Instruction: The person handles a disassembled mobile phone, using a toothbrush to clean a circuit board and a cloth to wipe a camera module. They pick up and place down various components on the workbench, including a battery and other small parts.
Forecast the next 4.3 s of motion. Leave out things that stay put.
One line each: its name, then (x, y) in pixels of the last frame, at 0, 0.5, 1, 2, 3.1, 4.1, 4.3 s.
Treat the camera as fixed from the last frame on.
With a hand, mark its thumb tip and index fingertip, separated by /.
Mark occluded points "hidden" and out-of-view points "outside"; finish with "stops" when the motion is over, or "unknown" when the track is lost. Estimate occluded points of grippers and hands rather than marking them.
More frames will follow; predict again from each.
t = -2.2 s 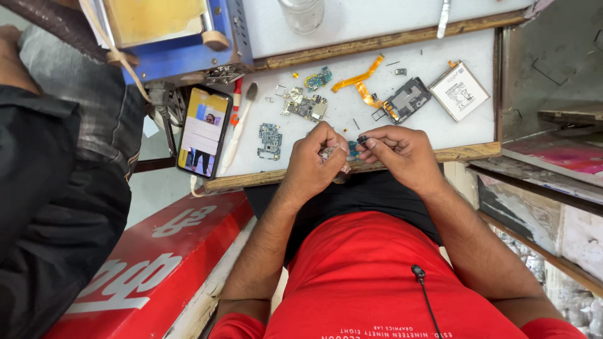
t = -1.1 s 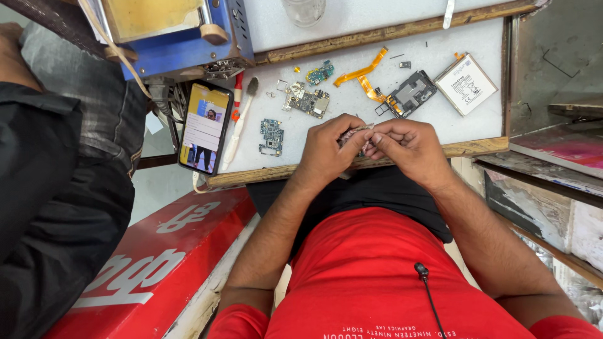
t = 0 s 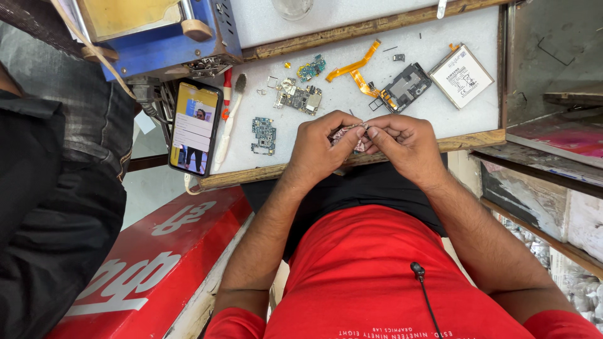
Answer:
black camera module: (366, 126) (374, 123) (393, 119) (394, 147) (384, 133) (395, 152) (394, 152)
pink patterned cloth: (347, 137) (357, 135) (347, 157) (347, 165) (354, 145) (352, 167) (356, 163)
left hand: (364, 128)/(359, 124) (358, 118)/(358, 114) (366, 154)/(364, 144) (356, 156)/(353, 150) (370, 136)/(370, 125) (369, 158)/(366, 149) (375, 157)/(374, 142)
right hand: (373, 131)/(365, 127) (382, 125)/(373, 119) (400, 120)/(397, 105) (393, 153)/(398, 136) (384, 143)/(388, 129) (398, 163)/(396, 145) (396, 166)/(395, 146)

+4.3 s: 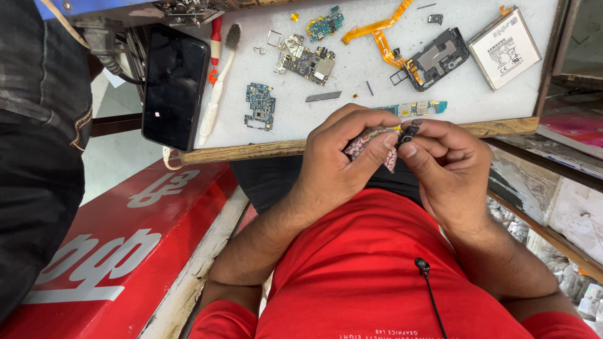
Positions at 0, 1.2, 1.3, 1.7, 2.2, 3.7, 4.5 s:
black camera module: (409, 133) (418, 111) (417, 112) (411, 144) (421, 155) (386, 104) (391, 99)
pink patterned cloth: (373, 148) (193, 67) (197, 89) stops
thin metal blade: (323, 96) (323, 96) (323, 96) hidden hidden (367, 126) (362, 127)
left hand: (391, 140)/(392, 122) (245, 82)/(239, 68) (281, 97)/(279, 82) (327, 114)/(327, 99) (388, 177)/(404, 156) (368, 121)/(375, 102) (372, 117)/(376, 101)
right hand: (409, 149)/(410, 127) (422, 118)/(426, 94) (419, 120)/(422, 94) (414, 153)/(410, 138) (426, 168)/(424, 156) (387, 114)/(386, 103) (390, 110)/(387, 101)

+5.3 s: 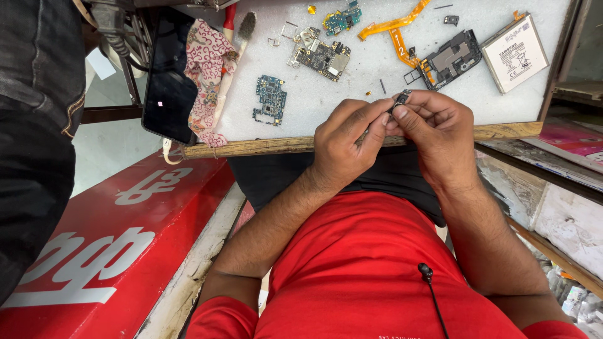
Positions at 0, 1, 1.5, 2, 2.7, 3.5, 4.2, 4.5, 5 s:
black camera module: (400, 100) (400, 101) (390, 115) (394, 116) stops
thin metal blade: (371, 127) (374, 126) hidden hidden (365, 132) (364, 139) (364, 136) hidden hidden
left hand: (384, 115)/(387, 97) (378, 119)/(382, 102) (373, 120)/(376, 106) (381, 122)/(384, 110) stops
right hand: (399, 110)/(396, 101) (401, 112)/(398, 104) (400, 119)/(391, 110) stops

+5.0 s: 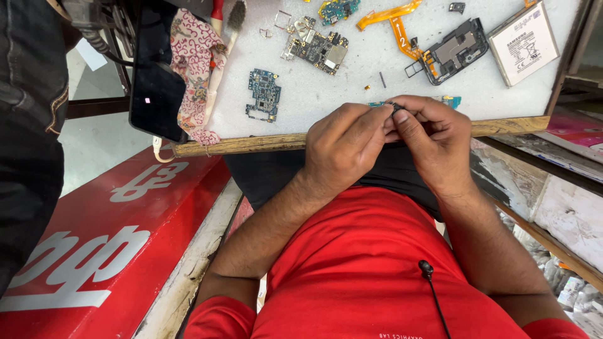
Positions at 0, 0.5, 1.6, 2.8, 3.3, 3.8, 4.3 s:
black camera module: (396, 108) (395, 109) (408, 115) (419, 108) (416, 108) (398, 113) (410, 161)
left hand: (379, 118)/(386, 103) (377, 120)/(384, 105) (387, 129)/(388, 115) (401, 128)/(401, 106) (396, 123)/(397, 102) (263, 53)/(250, 34) (419, 190)/(435, 142)
right hand: (400, 114)/(391, 101) (399, 115)/(390, 102) (409, 119)/(407, 109) (425, 113)/(418, 110) (418, 114)/(412, 113) (406, 116)/(397, 121) (417, 165)/(405, 163)

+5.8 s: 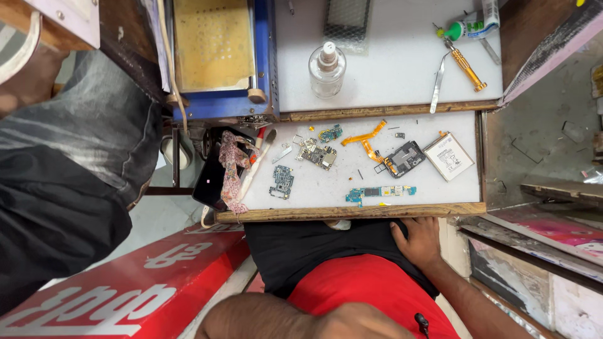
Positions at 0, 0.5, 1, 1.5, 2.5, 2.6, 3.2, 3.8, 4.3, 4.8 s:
black camera module: hidden (382, 213) (399, 166) (406, 183) (418, 175) stops
tiny black phone part: (399, 135) (399, 135) (399, 135) (399, 135) (376, 178) (373, 186) (371, 196) (371, 196) (390, 164) (407, 135)
left hand: outside/(423, 336) (373, 228)/(374, 219) (391, 177)/(395, 158) (403, 188)/(407, 176) (367, 183)/(373, 184) (366, 192)/(369, 192) (369, 207)/(372, 191) (367, 204)/(370, 199) (360, 189)/(359, 186) (356, 188)/(355, 184)
right hand: (386, 220)/(392, 206) (387, 219)/(393, 203) (389, 216)/(392, 203) (391, 221)/(393, 210) (396, 232)/(389, 225) (392, 215)/(384, 208) (387, 203)/(381, 201) (383, 207)/(381, 203) (418, 148)/(420, 143) (427, 180)/(432, 169)

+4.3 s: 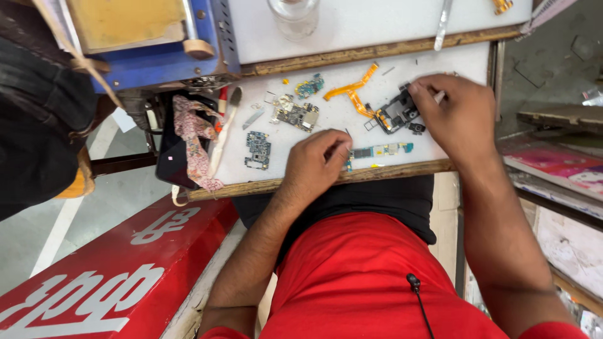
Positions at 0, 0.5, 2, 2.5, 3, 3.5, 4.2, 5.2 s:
black camera module: (416, 127) (416, 127) hidden hidden hidden (298, 128) hidden (310, 146)
tiny black phone part: (383, 118) (403, 77) stops
right hand: (415, 89)/(418, 83) (424, 126)/(431, 113) (362, 154)/(358, 144) (368, 158)/(363, 150) (368, 166)/(364, 158) (412, 151)/(413, 146) (393, 134)/(398, 122) (425, 124)/(432, 118)

